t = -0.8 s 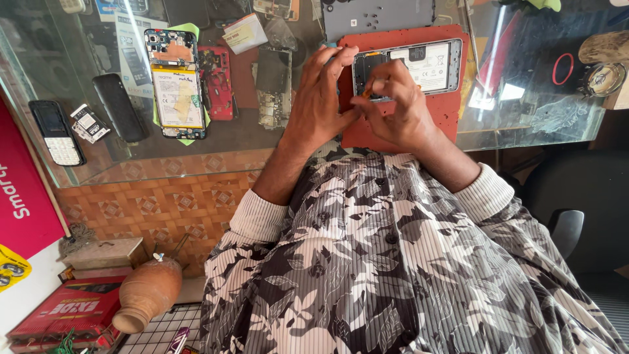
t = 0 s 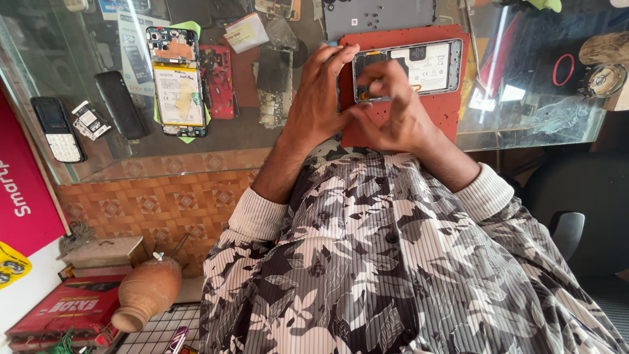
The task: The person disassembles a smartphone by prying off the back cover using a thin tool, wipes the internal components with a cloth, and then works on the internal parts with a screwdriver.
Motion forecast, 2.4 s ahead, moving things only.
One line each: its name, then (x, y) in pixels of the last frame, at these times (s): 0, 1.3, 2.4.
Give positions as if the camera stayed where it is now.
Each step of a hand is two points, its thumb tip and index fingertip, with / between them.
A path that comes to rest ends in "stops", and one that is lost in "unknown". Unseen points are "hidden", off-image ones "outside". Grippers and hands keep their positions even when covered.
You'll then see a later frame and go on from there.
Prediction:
orange precision screwdriver: (369, 91) (444, 58) (420, 62)
left hand: (364, 106)/(352, 49) (360, 29)/(360, 20) (199, 87)/(132, 61)
right hand: (361, 105)/(375, 85) (425, 70)/(477, 38) (405, 71)/(450, 39)

